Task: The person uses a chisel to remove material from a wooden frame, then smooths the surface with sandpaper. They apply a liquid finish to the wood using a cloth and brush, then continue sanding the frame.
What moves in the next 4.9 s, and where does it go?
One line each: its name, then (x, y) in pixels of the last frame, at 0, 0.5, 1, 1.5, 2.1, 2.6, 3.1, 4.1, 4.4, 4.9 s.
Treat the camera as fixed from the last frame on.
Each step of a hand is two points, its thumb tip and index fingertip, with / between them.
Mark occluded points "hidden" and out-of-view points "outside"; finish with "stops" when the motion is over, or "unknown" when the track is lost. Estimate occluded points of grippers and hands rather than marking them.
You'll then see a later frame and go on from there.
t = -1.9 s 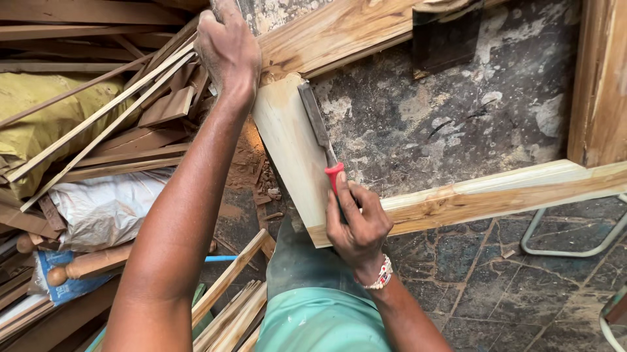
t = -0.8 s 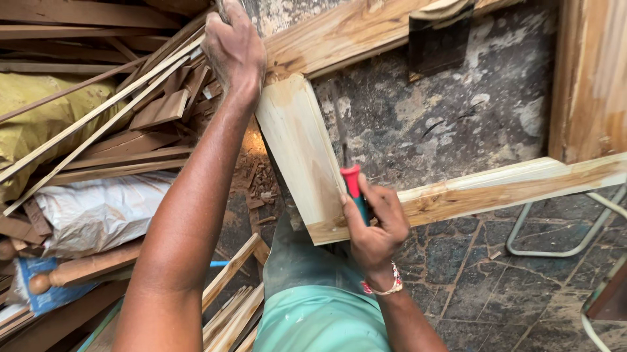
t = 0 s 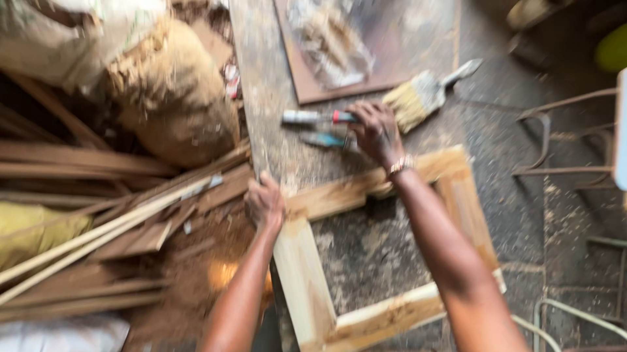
chisel with red and teal handle: (329, 116) (322, 78) stops
left hand: (264, 175)/(263, 189) (270, 170)/(271, 183) (264, 161)/(266, 177) (259, 160)/(262, 173) (255, 154)/(259, 169) (254, 147)/(261, 165) (253, 143)/(253, 160) (251, 136)/(239, 149) (250, 137)/(240, 152) (252, 142)/(245, 157)
right hand: (351, 128)/(349, 110) (407, 211)/(417, 196) (372, 204)/(383, 181) (327, 236)/(327, 212) (296, 233)/(309, 207) (291, 229)/(317, 208) (275, 212)/(295, 193) (296, 220)/(313, 203) (277, 204)/(316, 194) (302, 227)/(308, 200)

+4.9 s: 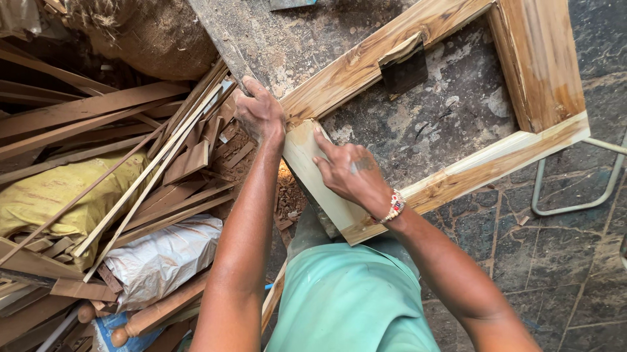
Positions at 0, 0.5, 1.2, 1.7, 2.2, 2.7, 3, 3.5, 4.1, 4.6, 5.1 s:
dark flat scraper with putty on its edge: (404, 65) (404, 65) (386, 52) (318, 58) (308, 32) (330, 49) (354, 33) (344, 49) (332, 56) (333, 59) (349, 35)
left hand: (244, 78)/(246, 90) (247, 74)/(262, 88) (279, 131)/(289, 128) (274, 137)/(272, 141) (270, 136)/(288, 138) (266, 143)/(253, 154) (271, 137)/(271, 144) (275, 138)/(274, 144) (274, 135)/(277, 140) (274, 136)/(278, 140) (276, 136)/(272, 142)
right hand: (317, 157)/(315, 129) (395, 83)/(437, 59) (369, 88)/(354, 60) (314, 89)/(312, 123) (308, 71)/(304, 91) (322, 89)/(318, 102) (342, 85)/(331, 100) (336, 97)/(321, 99) (326, 104)/(312, 107) (322, 104)/(310, 108) (341, 84)/(325, 84)

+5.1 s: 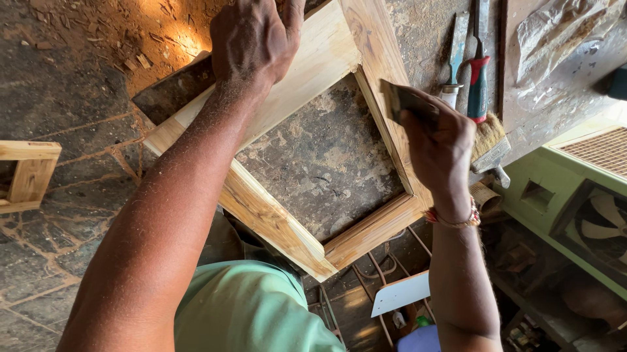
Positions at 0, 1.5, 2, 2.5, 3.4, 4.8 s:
dark flat scraper with putty on its edge: (404, 104) (355, 105) (359, 100) (349, 79) (385, 148) (382, 133)
left hand: outside (284, 3)/(261, 35) (285, 1)/(258, 37) outside/(257, 37) (277, 3)/(254, 37) (265, 8)/(244, 44)
right hand: (406, 112)/(404, 92) (351, 114)/(358, 90) (360, 109)/(355, 88) (365, 85)/(356, 106) (394, 142)/(383, 129) (372, 145)/(381, 121)

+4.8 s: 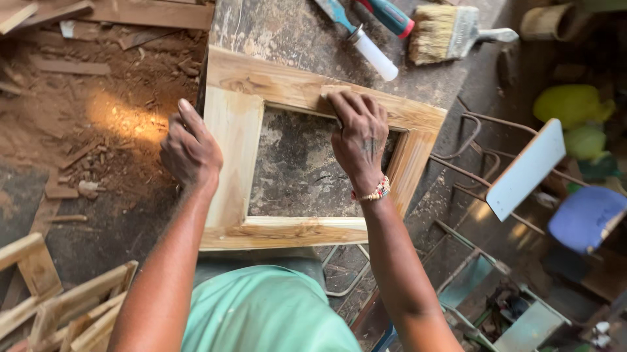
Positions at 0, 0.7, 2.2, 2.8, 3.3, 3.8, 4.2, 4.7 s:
dark flat scraper with putty on its edge: (338, 101) (377, 109) (333, 113) (334, 99) (334, 115) (392, 130) (394, 123) (364, 124)
left hand: (183, 103)/(198, 128) (195, 110)/(206, 131) (193, 108)/(204, 128) (194, 108)/(207, 131) (194, 110)/(208, 133) (190, 107)/(205, 132) (185, 105)/(201, 129) (183, 105)/(200, 131)
right hand: (339, 115)/(329, 94) (381, 123)/(372, 96) (341, 121)/(326, 101) (348, 112)/(339, 94) (339, 125)/(323, 107) (387, 131)/(385, 113) (399, 137)/(396, 115) (367, 125)/(360, 109)

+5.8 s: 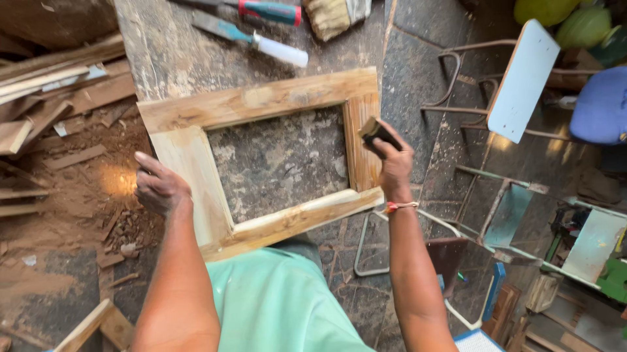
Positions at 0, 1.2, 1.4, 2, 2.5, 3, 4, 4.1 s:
dark flat scraper with putty on its edge: (378, 137) (371, 247) (362, 260) (351, 269) (362, 240) (316, 165) (306, 162) (306, 162)
left hand: (137, 153)/(162, 172) (121, 141)/(149, 162) (120, 138)/(153, 159) (120, 138)/(150, 158) (120, 143)/(142, 165) (109, 150)/(132, 166) (120, 162)/(134, 173) (133, 168)/(137, 177)
right hand: (376, 139)/(377, 120) (372, 247)/(375, 228) (362, 258)/(366, 239) (352, 266)/(357, 247) (365, 239)/(365, 222) (326, 171)/(335, 154) (361, 201)/(355, 184) (370, 208)/(360, 192)

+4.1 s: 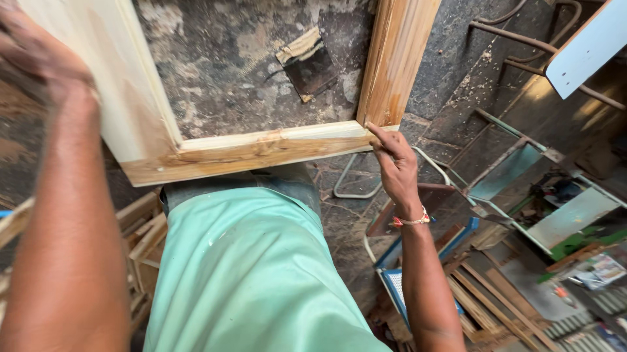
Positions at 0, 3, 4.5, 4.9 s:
right hand: (376, 147)/(371, 124) (377, 137)/(362, 107) stops

